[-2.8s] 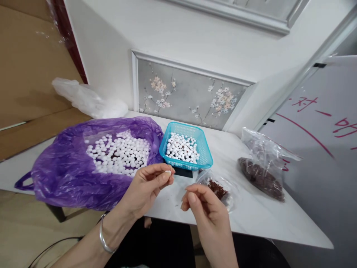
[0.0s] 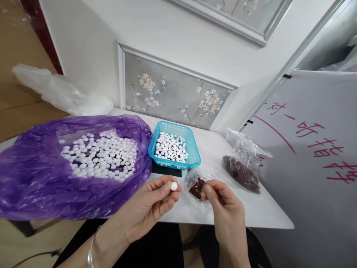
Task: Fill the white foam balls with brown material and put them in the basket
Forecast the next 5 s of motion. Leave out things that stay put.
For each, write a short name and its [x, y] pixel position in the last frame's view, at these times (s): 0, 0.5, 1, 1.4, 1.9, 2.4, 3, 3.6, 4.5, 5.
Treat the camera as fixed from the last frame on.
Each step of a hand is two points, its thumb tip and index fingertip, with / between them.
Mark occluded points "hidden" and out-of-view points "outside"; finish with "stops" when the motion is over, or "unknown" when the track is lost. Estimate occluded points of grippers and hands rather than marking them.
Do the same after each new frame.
white foam ball: [174, 186] [175, 192] [175, 192] [176, 194] [170, 183] [170, 193] hidden hidden hidden hidden
white foam ball: hidden hidden hidden hidden hidden hidden hidden hidden [178, 184] [184, 193]
small brown piece: hidden [182, 197] [176, 199] [177, 199] [170, 187] hidden hidden hidden hidden hidden
left hand: [174, 186]/[174, 182] [178, 191]/[178, 186] [177, 191]/[179, 190] [177, 196]/[177, 194] [170, 184]/[173, 182] [175, 198]/[173, 193] [172, 140]/[166, 130] [123, 164]/[129, 166] [182, 186]/[183, 183] [184, 193]/[185, 188]
right hand: [207, 187]/[204, 189] [186, 197]/[184, 201] [181, 199]/[180, 204] [181, 199]/[180, 205] [195, 194]/[191, 190] [189, 200]/[183, 201] [205, 186]/[200, 183] [196, 188]/[192, 193] [202, 189]/[200, 190] [202, 198]/[201, 199]

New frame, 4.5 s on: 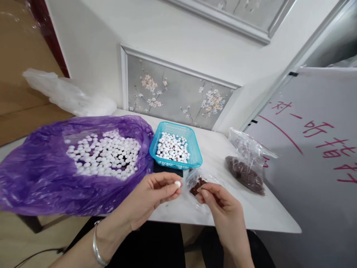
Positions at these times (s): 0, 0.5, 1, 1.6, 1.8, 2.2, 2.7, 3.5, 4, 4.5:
white foam ball: [177, 184] [183, 192] [180, 190] [177, 191] [177, 191] [177, 192] [173, 188] [167, 186] [163, 181] [160, 179]
small brown piece: hidden hidden [188, 199] [179, 198] [178, 198] [178, 197] [173, 193] hidden hidden hidden
left hand: [181, 186]/[183, 183] [183, 192]/[185, 187] [179, 191]/[182, 187] [181, 194]/[182, 191] [179, 195]/[181, 190] [175, 195]/[182, 189] [174, 191]/[178, 189] [172, 191]/[172, 185] [169, 185]/[167, 178] [163, 185]/[161, 173]
right hand: [202, 189]/[201, 191] [201, 198]/[200, 199] [194, 205]/[194, 204] [184, 197]/[184, 199] [182, 199]/[183, 202] [182, 196]/[183, 199] [181, 197]/[185, 187] [185, 197]/[179, 198] [190, 196]/[183, 200] [201, 190]/[195, 192]

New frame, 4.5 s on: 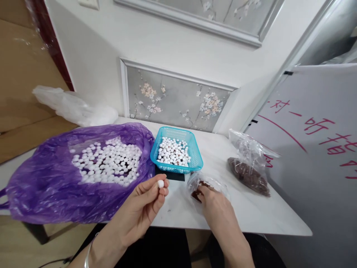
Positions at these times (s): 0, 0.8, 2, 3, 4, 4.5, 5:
white foam ball: [161, 184] [168, 186] hidden hidden hidden hidden hidden
white foam ball: hidden hidden hidden [160, 181] [173, 193] stops
small brown piece: hidden hidden hidden [202, 190] [178, 199] stops
left hand: [163, 189]/[161, 178] [171, 197]/[172, 181] [111, 168]/[119, 167] [161, 182]/[162, 178] [176, 196]/[176, 192] stops
right hand: [203, 193]/[197, 196] [200, 194]/[195, 197] [204, 189]/[201, 192] [205, 191]/[203, 195] [185, 202]/[181, 208] [184, 200]/[178, 207] [181, 196]/[179, 195]

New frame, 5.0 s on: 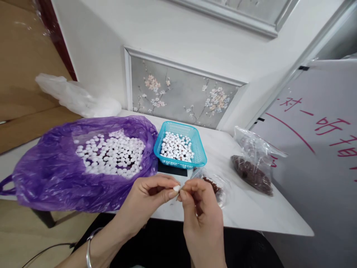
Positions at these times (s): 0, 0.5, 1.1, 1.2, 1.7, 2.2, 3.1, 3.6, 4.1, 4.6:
white foam ball: [177, 188] [170, 178] [174, 167] hidden hidden hidden hidden hidden hidden hidden
white foam ball: hidden hidden hidden hidden hidden hidden [179, 181] [188, 190] stops
left hand: [179, 192]/[180, 188] [171, 180]/[172, 174] [177, 165]/[179, 162] [183, 155]/[181, 147] [133, 150]/[139, 151] [125, 149]/[131, 149] [180, 182]/[181, 179] [190, 188]/[189, 185] [193, 192]/[193, 187] [193, 193]/[190, 190]
right hand: [185, 191]/[183, 190] [215, 192]/[212, 182] [201, 190]/[195, 194] [201, 190]/[195, 194] [201, 191]/[196, 191] [211, 184]/[204, 184] [205, 187]/[202, 186] [209, 183]/[205, 185] [205, 193]/[200, 201] [201, 194]/[194, 200]

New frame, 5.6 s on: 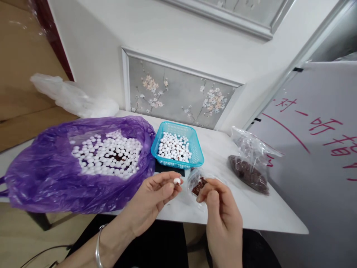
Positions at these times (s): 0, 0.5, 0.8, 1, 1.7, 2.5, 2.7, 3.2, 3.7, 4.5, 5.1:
white foam ball: [177, 181] [176, 187] [171, 156] hidden hidden hidden hidden hidden hidden hidden hidden
white foam ball: hidden hidden hidden hidden hidden hidden [144, 163] [173, 193] [173, 196] [172, 198] [169, 189]
small brown piece: hidden hidden hidden hidden hidden hidden hidden [186, 202] [178, 201] [175, 203] [169, 193]
left hand: [179, 184]/[180, 179] [181, 190]/[181, 185] [177, 160]/[175, 152] unknown
right hand: [213, 191]/[207, 184] [210, 194]/[204, 185] [210, 187]/[203, 187] [199, 191]/[193, 198] [199, 190]/[197, 197] [204, 188]/[204, 189] [201, 188]/[200, 190] [188, 203]/[186, 204] [184, 204]/[183, 211] [181, 205]/[178, 214] [187, 197]/[182, 196]

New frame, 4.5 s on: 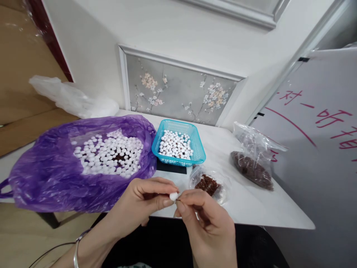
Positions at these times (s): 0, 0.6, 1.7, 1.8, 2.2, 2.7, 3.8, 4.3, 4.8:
white foam ball: [173, 196] [170, 187] [166, 183] [167, 185] [170, 180] hidden hidden hidden hidden
white foam ball: hidden hidden hidden hidden hidden hidden hidden [127, 153] [157, 182]
small brown piece: [176, 200] [170, 191] hidden hidden hidden hidden hidden hidden hidden
left hand: [175, 199]/[178, 195] [172, 193]/[173, 185] [170, 185]/[170, 180] [172, 186]/[170, 181] [170, 189]/[171, 176] [172, 146]/[172, 130] [126, 151]/[128, 156] [131, 150]/[131, 154] [156, 182]/[159, 178]
right hand: [182, 202]/[179, 211] [188, 194]/[183, 193] [198, 192]/[190, 194] [203, 192]/[195, 193] [217, 185]/[210, 184] [203, 188]/[198, 192] [211, 179]/[209, 178] [206, 181]/[205, 183] [180, 196]/[179, 198]

